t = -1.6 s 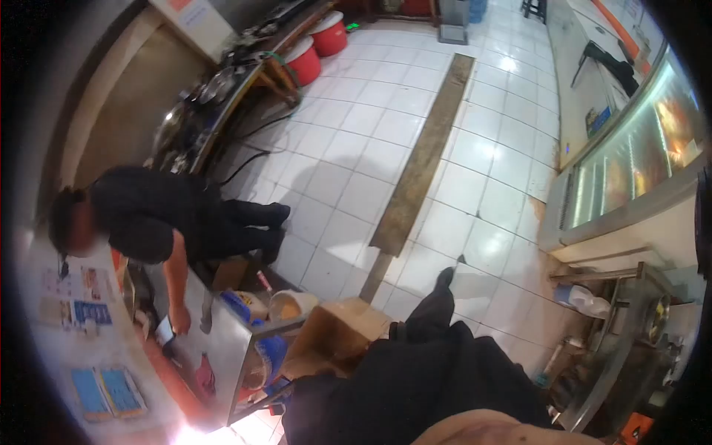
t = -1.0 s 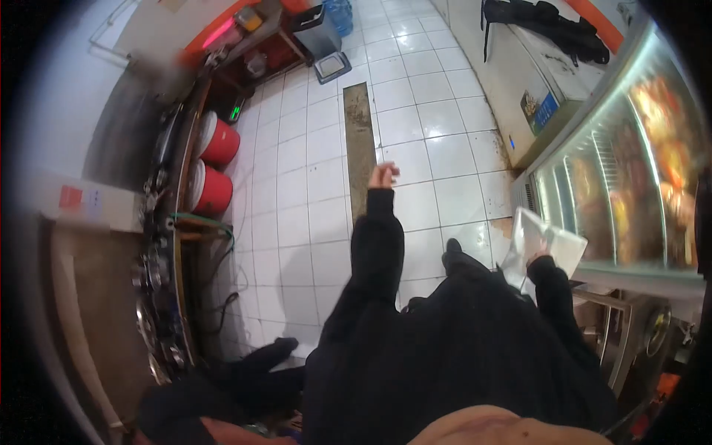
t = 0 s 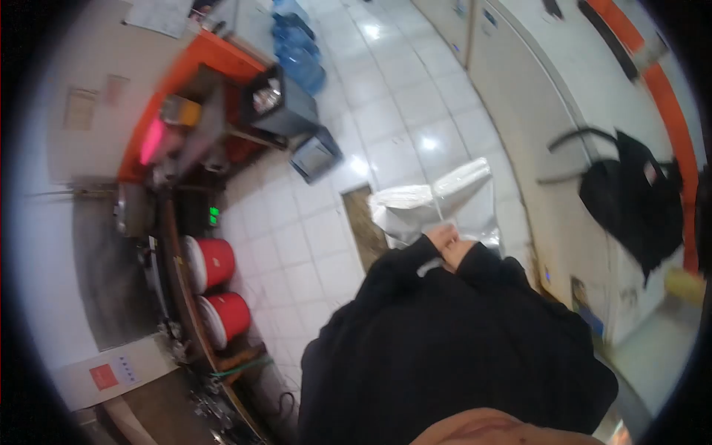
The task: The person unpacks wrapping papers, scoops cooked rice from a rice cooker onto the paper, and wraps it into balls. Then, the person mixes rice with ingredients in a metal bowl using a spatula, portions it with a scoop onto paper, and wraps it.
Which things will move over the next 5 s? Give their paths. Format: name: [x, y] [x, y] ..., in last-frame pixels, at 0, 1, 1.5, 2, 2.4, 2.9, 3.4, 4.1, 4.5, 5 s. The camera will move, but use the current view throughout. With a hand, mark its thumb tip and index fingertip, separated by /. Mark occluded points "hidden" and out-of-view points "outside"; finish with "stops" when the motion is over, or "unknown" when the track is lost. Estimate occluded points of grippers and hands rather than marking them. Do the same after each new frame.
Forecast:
tied bundle of white paper packs: [436, 211] outside outside outside outside outside outside outside outside outside
left hand: [454, 232]/[455, 239] outside outside outside outside outside outside outside outside outside
right hand: [444, 268]/[447, 256] outside outside outside outside outside outside outside outside outside

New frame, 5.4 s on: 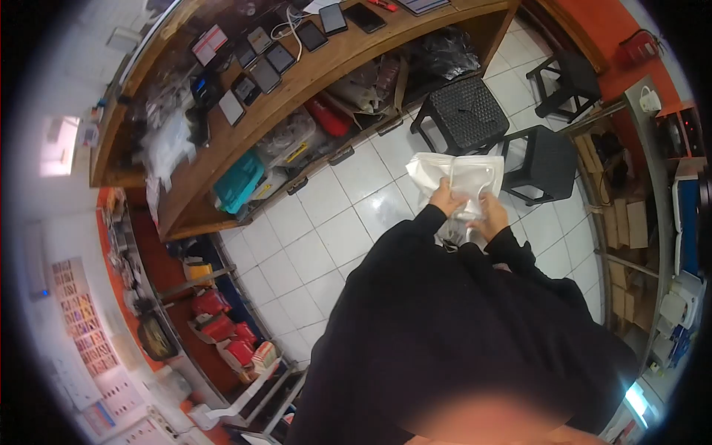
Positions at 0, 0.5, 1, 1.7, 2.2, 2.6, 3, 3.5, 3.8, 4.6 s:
tied bundle of white paper packs: [456, 181] [482, 101] [476, 106] [458, 106] [463, 80] [460, 73] [441, 77] hidden hidden hidden
stack of white wrapping papers: hidden hidden hidden hidden hidden [498, 70] [550, 51] [499, 47] [502, 51] [455, 408]
clear plastic sleeve: hidden hidden hidden hidden hidden [498, 70] [550, 51] [499, 47] [502, 51] [452, 410]
left hand: [469, 199]/[455, 188] [488, 142]/[484, 121] [483, 123]/[483, 114] [481, 119]/[480, 115] [467, 95]/[465, 95] [466, 106]/[462, 101] [437, 75]/[431, 81] [422, 50]/[429, 60] [465, 31]/[473, 37] [478, 405]/[474, 404]
right hand: [468, 225]/[483, 205] [491, 125]/[503, 116] [494, 119]/[504, 124] [485, 119]/[486, 129] [484, 80]/[478, 87] [504, 70]/[502, 78] [580, 47]/[581, 58] [519, 45]/[523, 58] [530, 73]/[541, 84] [429, 395]/[429, 394]

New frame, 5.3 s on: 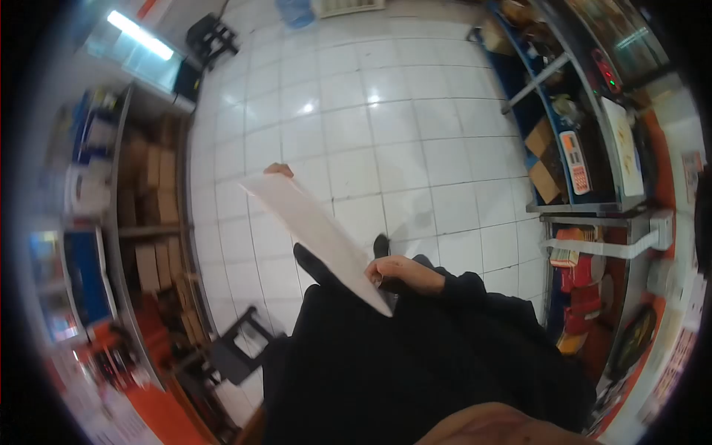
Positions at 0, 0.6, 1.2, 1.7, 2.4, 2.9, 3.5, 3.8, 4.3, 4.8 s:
stack of white wrapping papers: [317, 236] [499, 15] outside outside outside outside outside outside outside outside
clear plastic sleeve: [317, 236] [499, 15] outside outside outside outside outside outside outside outside
left hand: [303, 172]/[309, 176] [496, 38]/[497, 31] outside outside outside outside outside outside outside outside
right hand: [374, 272]/[372, 283] [503, 33]/[508, 35] outside outside outside outside outside outside outside outside

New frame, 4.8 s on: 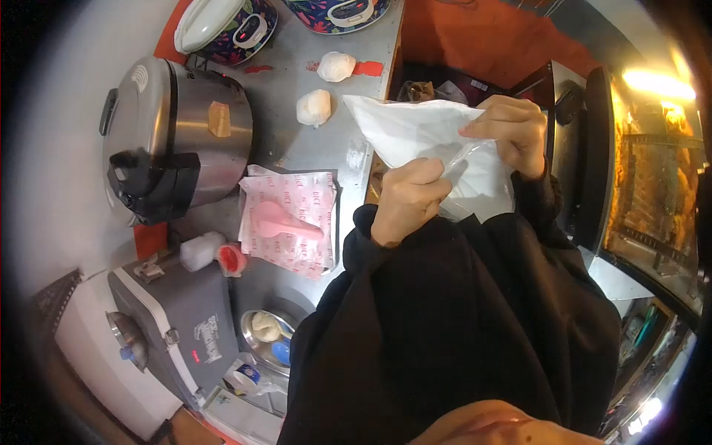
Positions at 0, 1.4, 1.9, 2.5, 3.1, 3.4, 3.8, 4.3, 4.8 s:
stack of white wrapping papers: [439, 150] [425, 122] [433, 165] [438, 150] [391, 168] [344, 181] [298, 181] [288, 199] [265, 231]
clear plastic sleeve: [445, 150] [427, 123] [437, 151] [445, 153] [398, 160] [433, 134] [462, 118] [426, 93] [420, 105]
left hand: [435, 192]/[436, 192] [444, 152]/[439, 136] [434, 164]/[416, 148] [446, 183]/[436, 158] [355, 200]/[352, 189] [290, 219]/[289, 208] [255, 214]/[252, 212] [253, 221]/[250, 229] [253, 228]/[249, 240]
right hand: [493, 134]/[473, 131] [465, 115]/[445, 129] [480, 138]/[464, 149] [482, 164]/[460, 173] [455, 132]/[445, 123] [480, 123]/[473, 126] [496, 131]/[499, 123] [436, 99]/[438, 94] [420, 112]/[419, 101]

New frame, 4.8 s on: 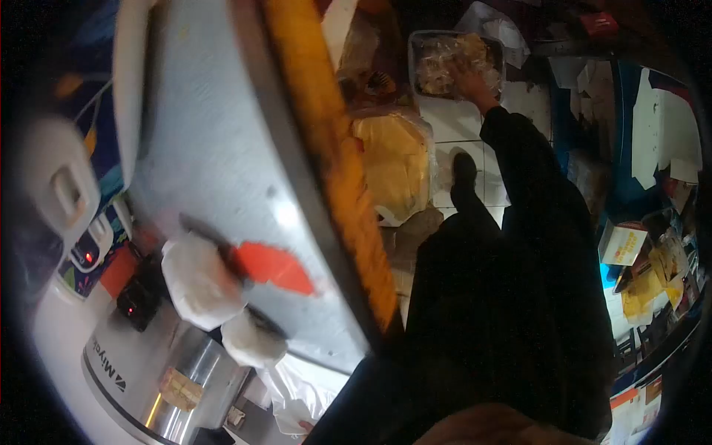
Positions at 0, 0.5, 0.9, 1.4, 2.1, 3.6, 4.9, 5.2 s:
stack of white wrapping papers: [306, 395] [310, 397] [326, 389] [336, 379] [333, 444] [322, 376] [289, 399] [289, 399]
clear plastic sleeve: [451, 67] [450, 67] [462, 68] [455, 230] hidden hidden hidden hidden
pink rice scoop: [310, 376] [310, 376] [310, 376] [310, 376] [310, 376] outside hidden hidden
large rice cooker lid: [106, 400] [106, 400] [106, 400] hidden hidden hidden [122, 436] [103, 388]
left hand: [293, 413]/[296, 411] [303, 422]/[306, 421] [317, 435]/[320, 428] [329, 423]/[324, 417] outside [329, 403]/[320, 398] outside outside
right hand: [456, 81]/[447, 62] [462, 74]/[453, 65] [496, 71]/[491, 56] [541, 309]/[539, 301] outside outside unknown

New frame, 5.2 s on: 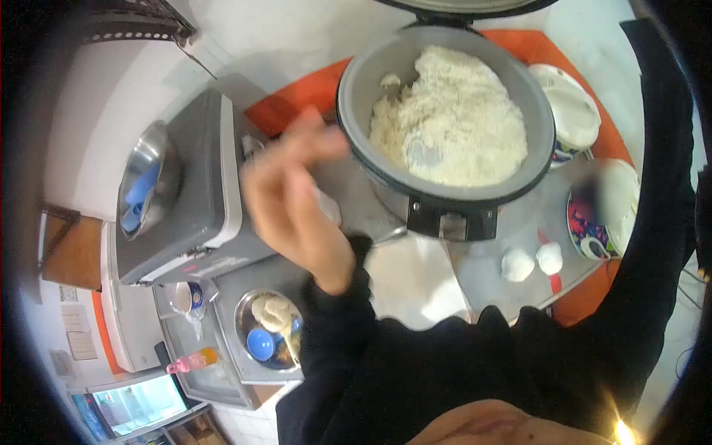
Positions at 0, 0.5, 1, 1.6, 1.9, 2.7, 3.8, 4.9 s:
pink rice scoop: [590, 6] hidden [461, 57] [423, 101] [410, 114] [435, 144] [433, 165] [430, 326]
large rice cooker lid: [467, 6] outside outside [480, 5] [480, 5] hidden hidden hidden
left hand: [307, 164]/[301, 132] [446, 222]/[449, 213] [449, 229]/[448, 220] [444, 224]/[442, 227] [443, 232]/[441, 229] [449, 230]/[451, 231] [442, 235]/[449, 230] [401, 339]/[397, 322]

